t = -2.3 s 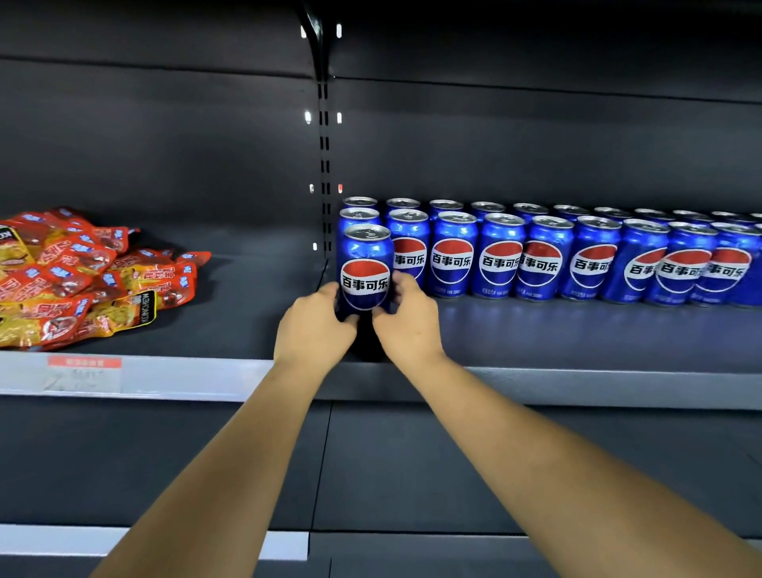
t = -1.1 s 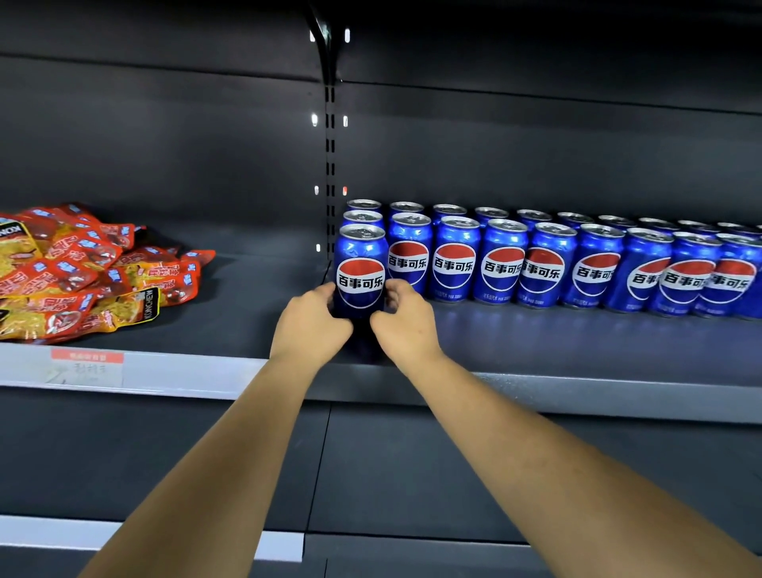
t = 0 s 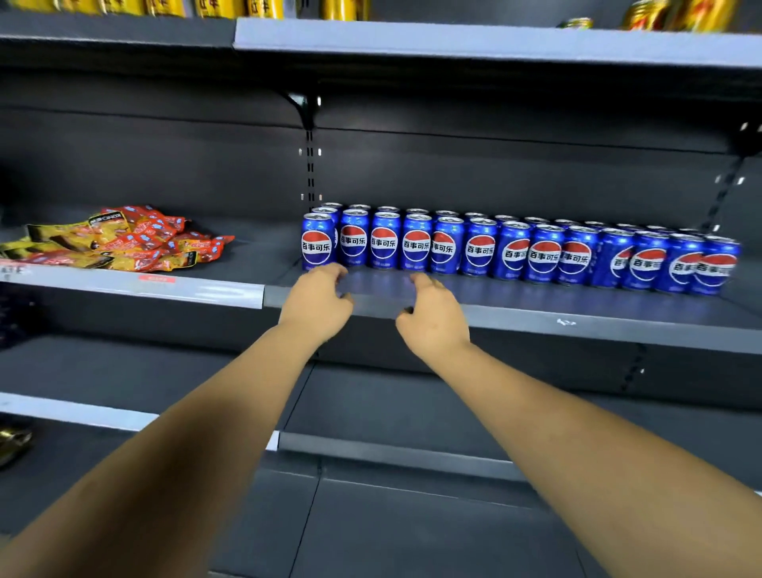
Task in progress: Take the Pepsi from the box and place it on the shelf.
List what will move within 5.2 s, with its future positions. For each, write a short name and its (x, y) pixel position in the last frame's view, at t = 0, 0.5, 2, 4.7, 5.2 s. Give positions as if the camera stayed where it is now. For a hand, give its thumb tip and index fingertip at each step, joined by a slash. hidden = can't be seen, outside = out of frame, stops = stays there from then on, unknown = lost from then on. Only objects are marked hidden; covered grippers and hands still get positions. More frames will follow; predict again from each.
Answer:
left hand: (342, 294)/(342, 271) (418, 380)/(413, 347) outside/(425, 573) unknown
right hand: (410, 311)/(412, 278) (473, 393)/(474, 349) outside outside outside

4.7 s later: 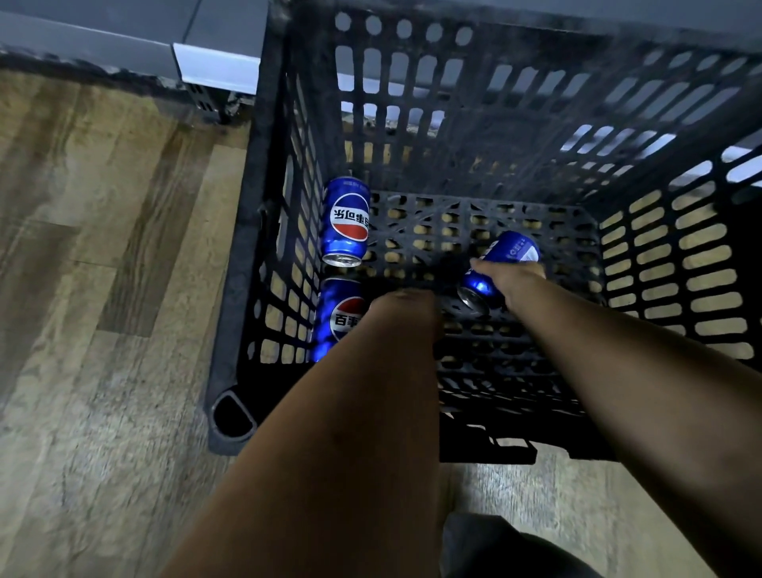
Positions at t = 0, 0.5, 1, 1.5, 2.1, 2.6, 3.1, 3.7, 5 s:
blue Pepsi can: (500, 267) (464, 286) outside hidden hidden hidden hidden hidden hidden
right hand: (466, 259)/(516, 272) (439, 291)/(453, 285) unknown

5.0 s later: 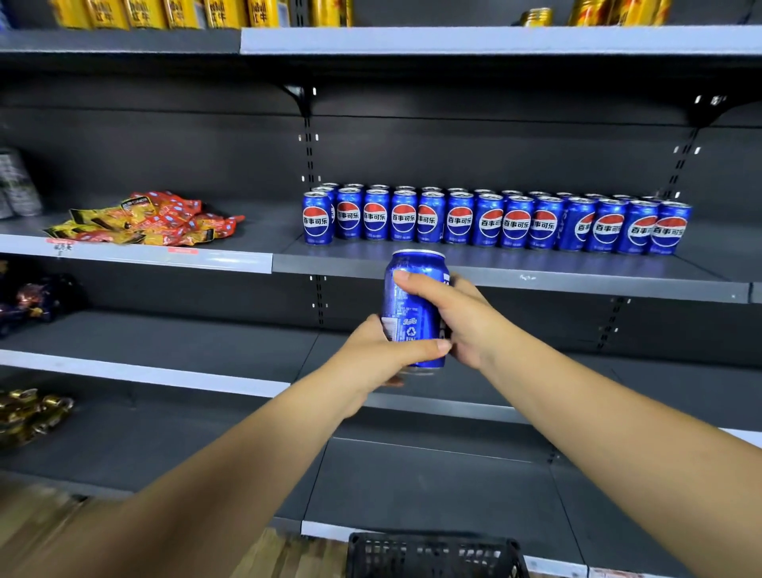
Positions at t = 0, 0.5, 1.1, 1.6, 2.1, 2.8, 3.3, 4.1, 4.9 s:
blue Pepsi can: (416, 310) (414, 313) (415, 311) (449, 306) (428, 281) (345, 218) stops
left hand: (453, 350)/(434, 327) (442, 357)/(428, 327) (456, 351)/(419, 309) (475, 359)/(450, 305) (450, 331)/(432, 290) (337, 247)/(332, 221) (310, 239)/(299, 224) (321, 243)/(315, 226) (320, 242)/(317, 226)
right hand: (391, 278)/(400, 279) (393, 269)/(400, 265) (385, 276)/(406, 252) (420, 270)/(431, 261) (413, 306)/(422, 279) (327, 235)/(345, 226) (331, 233)/(351, 228) (334, 235)/(352, 223) (338, 235)/(351, 221)

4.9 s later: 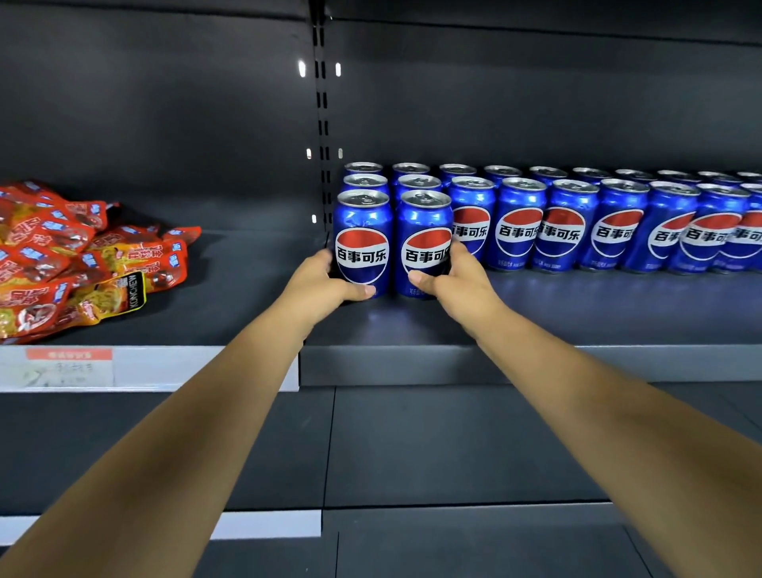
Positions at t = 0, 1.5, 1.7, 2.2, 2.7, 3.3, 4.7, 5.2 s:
left hand: (373, 290)/(359, 256) (555, 393)/(477, 292) (673, 509)/(562, 368) outside/(659, 565) outside outside outside outside
right hand: (408, 274)/(422, 241) (591, 397)/(600, 297) (707, 481)/(703, 349) outside outside outside outside outside

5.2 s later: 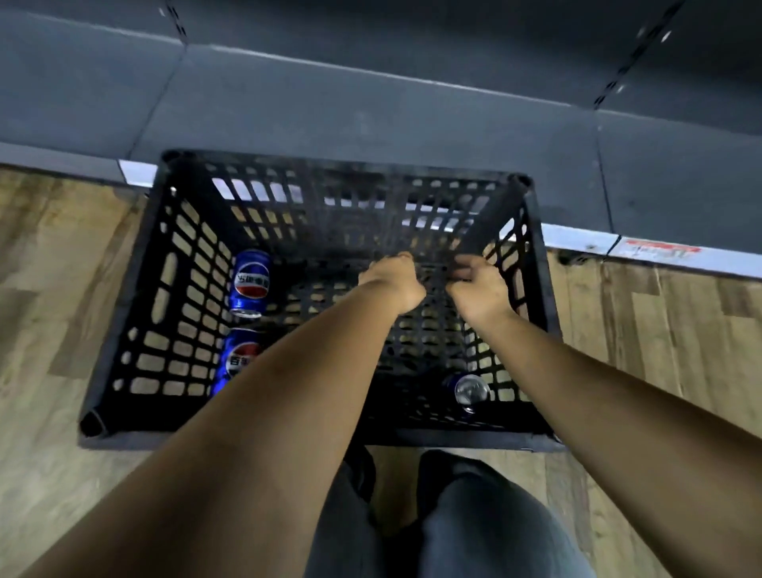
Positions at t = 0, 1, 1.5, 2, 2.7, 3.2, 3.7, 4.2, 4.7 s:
blue Pepsi can: (466, 389) (466, 389) (448, 393) (529, 342) hidden hidden hidden hidden hidden
left hand: (412, 285)/(401, 255) (382, 327)/(364, 312) (367, 355)/(360, 356) (305, 353)/(297, 347) unknown
right hand: (448, 284)/(452, 260) (445, 402)/(452, 370) (444, 401)/(452, 370) (490, 385)/(497, 323) unknown

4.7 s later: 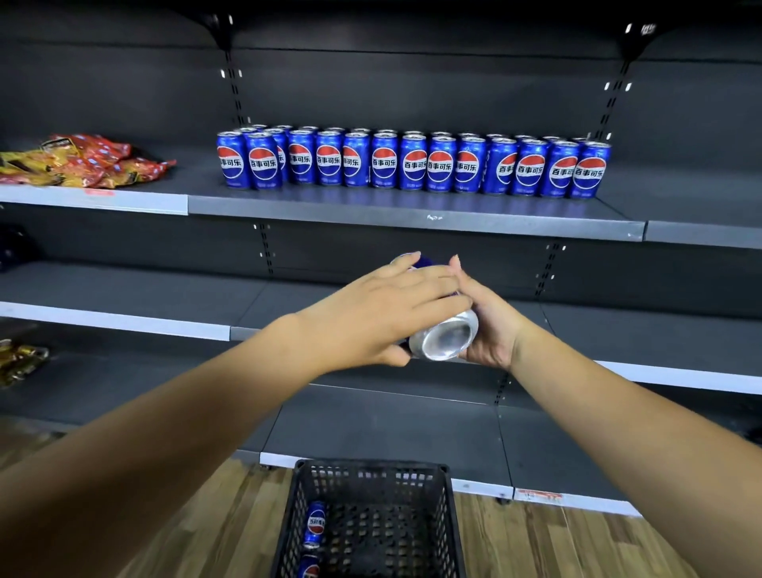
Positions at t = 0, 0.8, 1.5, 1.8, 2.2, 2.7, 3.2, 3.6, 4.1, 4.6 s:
blue Pepsi can: (438, 316) (407, 281) (393, 276) (403, 282) (410, 279) (414, 273) (433, 270) (440, 268) (444, 272) (428, 268)
left hand: (399, 347)/(461, 296) (426, 311)/(410, 263) (424, 318)/(414, 286) (420, 329)/(425, 301) (456, 323)/(425, 287) (424, 312)/(441, 288) (466, 314)/(433, 280) (451, 316)/(458, 285) (487, 330)/(436, 270) (447, 321)/(446, 275)
right hand: (445, 260)/(404, 284) (402, 267)/(405, 254) (400, 249)/(399, 251) (398, 242)/(386, 256) (394, 244)/(410, 240) (405, 238)/(389, 236) (412, 236)/(424, 233) (431, 218)/(420, 220) (418, 219)/(431, 221) (422, 299)/(421, 273)

